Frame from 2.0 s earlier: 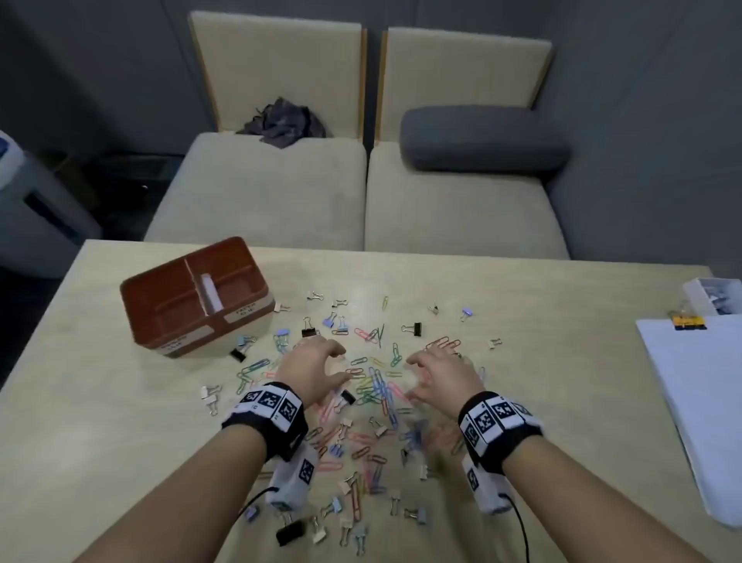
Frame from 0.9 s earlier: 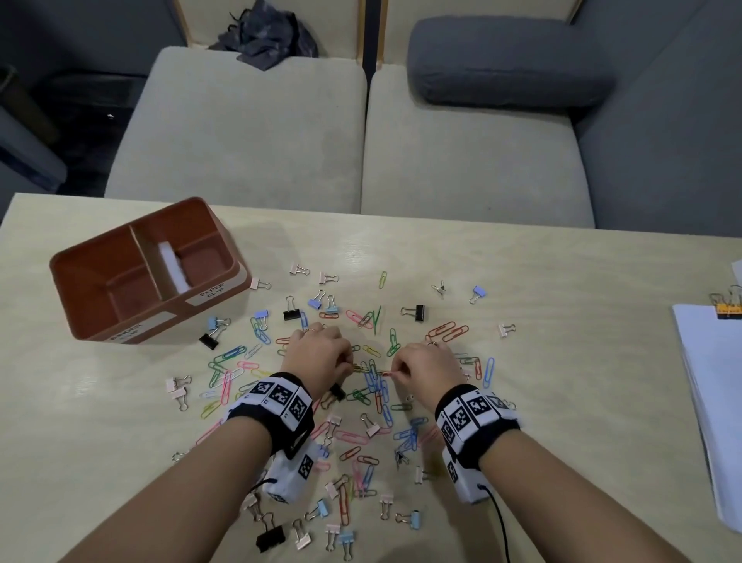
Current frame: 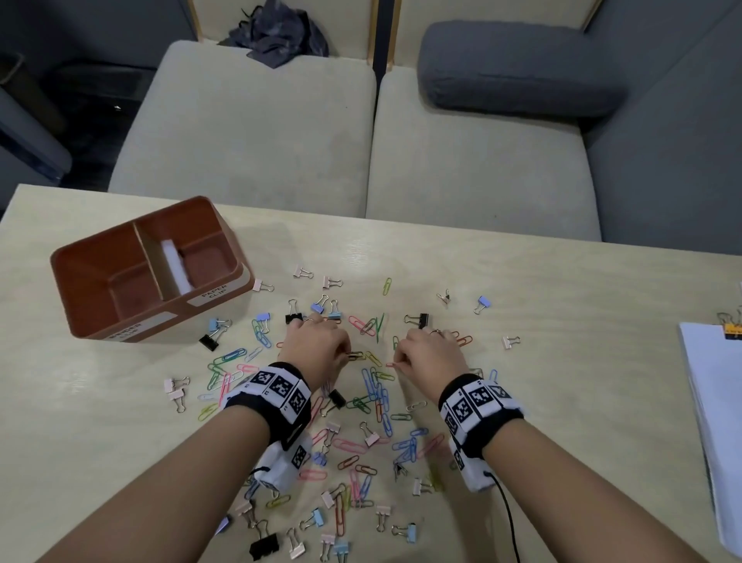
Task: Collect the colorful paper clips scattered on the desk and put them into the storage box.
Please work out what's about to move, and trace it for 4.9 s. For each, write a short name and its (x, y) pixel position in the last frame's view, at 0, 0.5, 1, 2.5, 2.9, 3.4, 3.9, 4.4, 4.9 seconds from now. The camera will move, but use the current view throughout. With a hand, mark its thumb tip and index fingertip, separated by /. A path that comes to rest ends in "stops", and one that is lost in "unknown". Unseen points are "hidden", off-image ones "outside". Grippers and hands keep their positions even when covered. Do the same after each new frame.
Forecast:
bunch of yellow and green paper clips: (356, 356) (365, 358) (374, 357) (353, 351) (365, 362) (369, 357) (359, 359) (324, 339) (213, 248)
bunch of pink paper clips: (391, 363) (392, 348) (390, 351) (371, 347) (384, 348) (383, 375) (381, 374) (375, 365) (309, 310)
left hand: (351, 349)/(348, 345) (363, 353)/(357, 349) (373, 353)/(370, 347) (348, 346)/(343, 345) (366, 358)/(362, 347) (365, 353)/(359, 349) (353, 351)/(348, 348) (321, 336)/(313, 342) (186, 255)/(182, 259)
right hand: (392, 357)/(397, 360) (394, 341)/(398, 329) (396, 343)/(396, 348) (373, 342)/(374, 341) (389, 341)/(388, 344) (387, 372)/(383, 366) (381, 368)/(383, 367) (375, 366)/(374, 368) (296, 320)/(299, 325)

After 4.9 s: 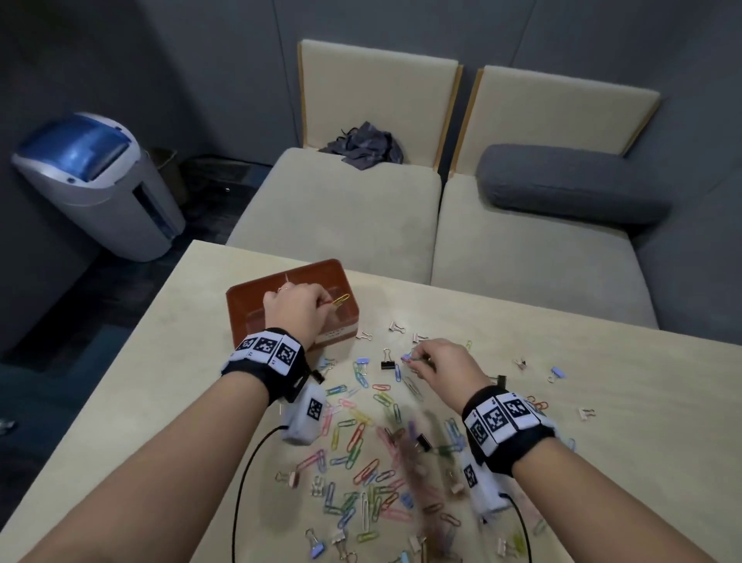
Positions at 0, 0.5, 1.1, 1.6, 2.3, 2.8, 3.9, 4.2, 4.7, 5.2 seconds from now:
bunch of yellow and green paper clips: (341, 300) (327, 300) (312, 300) stops
bunch of pink paper clips: (408, 359) (334, 299) (322, 323) stops
bunch of pink, orange and green paper clips: hidden hidden hidden hidden (419, 373) (418, 376) (454, 388) (443, 375) (439, 382) (437, 383)
left hand: (334, 301)/(329, 303) (312, 307)/(312, 300) (371, 386)/(370, 371) (366, 381)/(367, 377) (370, 378)/(368, 375) (371, 384)/(369, 384) (387, 389)/(384, 386) stops
right hand: (410, 361)/(412, 366) (336, 294)/(333, 289) (452, 394)/(450, 384) (409, 389)/(412, 383) (420, 381)/(419, 380) (416, 370)/(418, 372) (460, 392)/(456, 390) (449, 377)/(446, 366) (446, 381)/(443, 384) (446, 384)/(444, 371)

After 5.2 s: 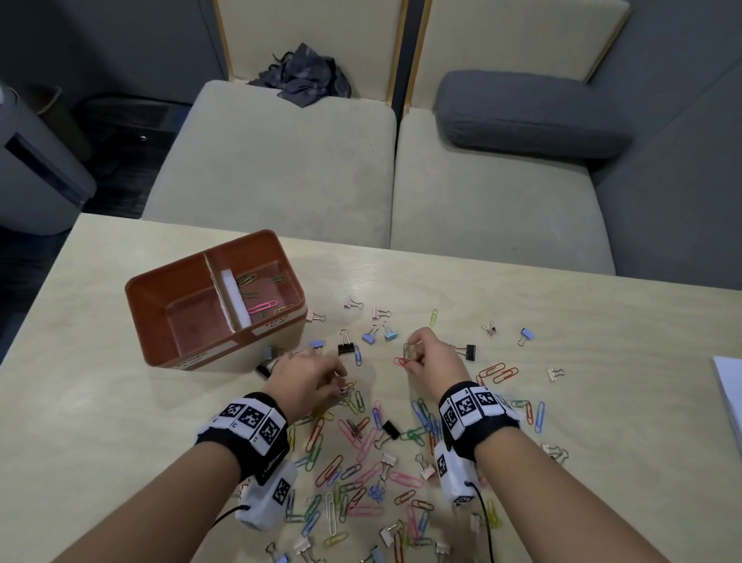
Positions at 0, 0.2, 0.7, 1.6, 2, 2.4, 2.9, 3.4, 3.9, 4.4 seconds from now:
bunch of red, blue and green paper clips: (345, 387) (347, 383) (361, 360) (356, 358) (356, 361) (349, 343) (259, 300) hidden hidden hidden
bunch of pink, orange and green paper clips: (401, 361) (400, 361) (397, 365) (430, 341) (419, 345) (395, 364) (316, 314) (263, 306) hidden hidden
bunch of blue, pink and green paper clips: hidden hidden hidden hidden hidden hidden hidden hidden (375, 421) (364, 410)
left hand: (345, 382)/(346, 370) (346, 379)/(348, 372) (358, 355)/(363, 348) (352, 352)/(352, 346) (351, 353)/(351, 349) (343, 342)/(344, 341) (255, 292)/(257, 283) (252, 320)/(252, 311) (334, 398)/(327, 385) (343, 389)/(339, 389)
right hand: (411, 362)/(408, 348) (409, 361)/(404, 350) (404, 362)/(398, 360) (432, 346)/(431, 333) (419, 349)/(425, 352) (403, 366)/(400, 369) (321, 317)/(324, 316) (287, 281)/(288, 271) (369, 420)/(384, 405) (367, 405)/(369, 409)

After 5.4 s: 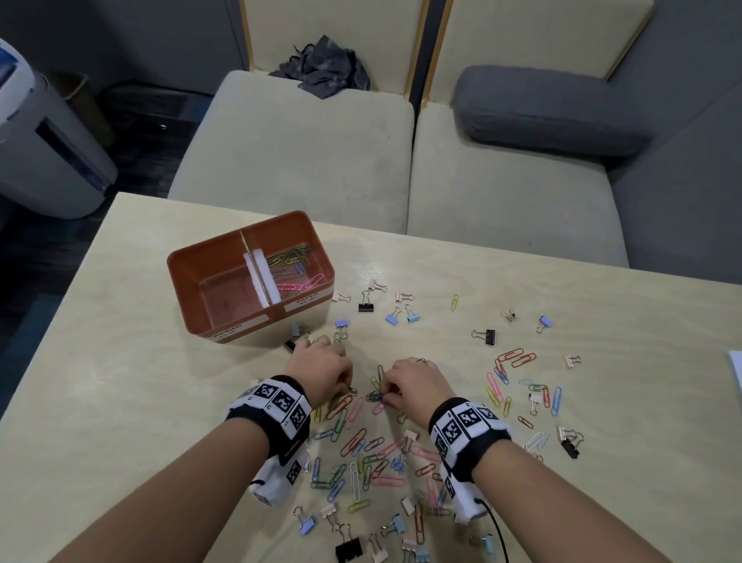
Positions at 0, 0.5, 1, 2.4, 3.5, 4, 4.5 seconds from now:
bunch of orange, yellow and green paper clips: (349, 391) (359, 405) (361, 389) (378, 386) (378, 360) (298, 274) hidden
bunch of blue, pink and green paper clips: (376, 395) (388, 388) (393, 384) (404, 382) (397, 381) (329, 272) (299, 284)
left hand: (352, 382)/(348, 379) (360, 399)/(356, 390) (357, 386)/(356, 385) (375, 372)/(375, 365) (377, 354)/(374, 353) (298, 274)/(294, 253) (312, 344)/(314, 331)
right hand: (380, 390)/(381, 388) (399, 385)/(382, 369) (396, 377)/(395, 376) (411, 380)/(405, 376) (408, 378)/(399, 374) (337, 276)/(328, 264) (344, 307)/(344, 301)

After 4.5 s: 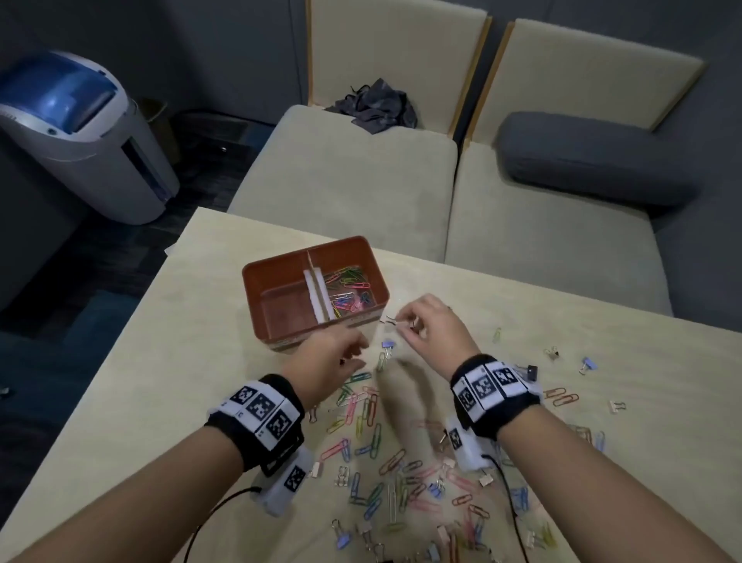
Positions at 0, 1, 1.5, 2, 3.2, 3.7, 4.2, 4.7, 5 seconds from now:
bunch of green and blue paper clips: hidden (364, 378) (345, 384) (347, 390) (356, 393) (354, 387) (348, 396) stops
bunch of red and pink paper clips: hidden (382, 368) (378, 379) (375, 383) (378, 395) stops
left hand: (365, 359)/(367, 347) (361, 369)/(362, 369) (339, 376)/(339, 369) (342, 385)/(343, 381) (352, 386)/(349, 384) (352, 383)/(347, 383) (346, 394)/(349, 380) (342, 398)/(341, 388) (343, 396)/(341, 388)
right hand: (397, 327)/(396, 321) (395, 364)/(388, 360) (387, 368)/(383, 370) (379, 378)/(380, 378) (384, 389)/(389, 390) (392, 385)/(391, 386) (376, 388)/(375, 384) (374, 392)/(382, 390) (373, 392)/(381, 390)

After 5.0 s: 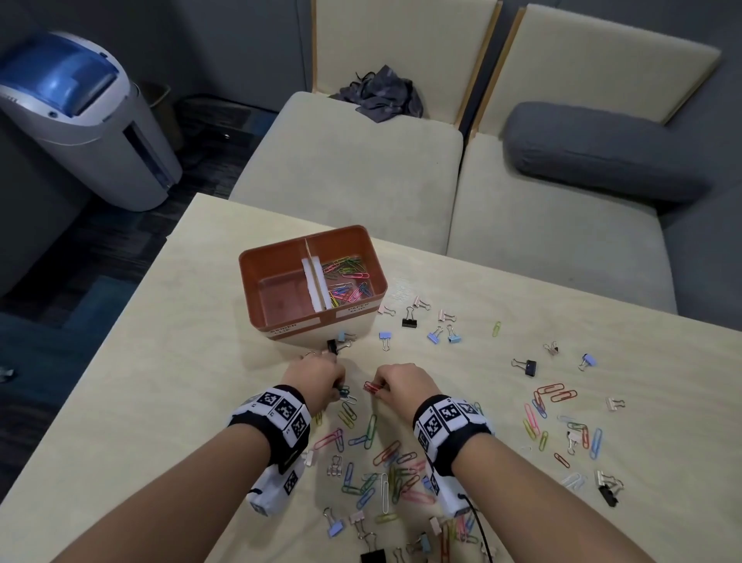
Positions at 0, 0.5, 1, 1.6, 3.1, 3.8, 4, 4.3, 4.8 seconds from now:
bunch of green and blue paper clips: (344, 391) (345, 392) (350, 278) (358, 295) hidden hidden hidden hidden hidden
bunch of red and pink paper clips: (371, 388) (388, 384) (365, 270) (367, 289) (355, 280) stops
bunch of pink and yellow paper clips: hidden hidden hidden hidden (311, 422) (326, 411) (326, 411) (333, 421) (350, 423)
bunch of green and blue paper clips: hidden hidden hidden hidden (373, 438) (362, 436) (363, 439) (379, 428) (385, 458)
left hand: (340, 388)/(339, 380) (336, 387)/(336, 383) (345, 282)/(340, 280) (362, 281)/(356, 272) (314, 414)/(313, 401) (327, 407)/(326, 392) (327, 407)/(323, 397) (337, 414)/(330, 407) (353, 416)/(349, 407)
right hand: (370, 384)/(378, 383) (386, 390)/(388, 384) (371, 274)/(362, 266) (380, 291)/(374, 285) (387, 441)/(382, 442) (364, 437)/(367, 426) (372, 436)/(371, 431) (386, 424)/(382, 420) (394, 451)/(387, 448)

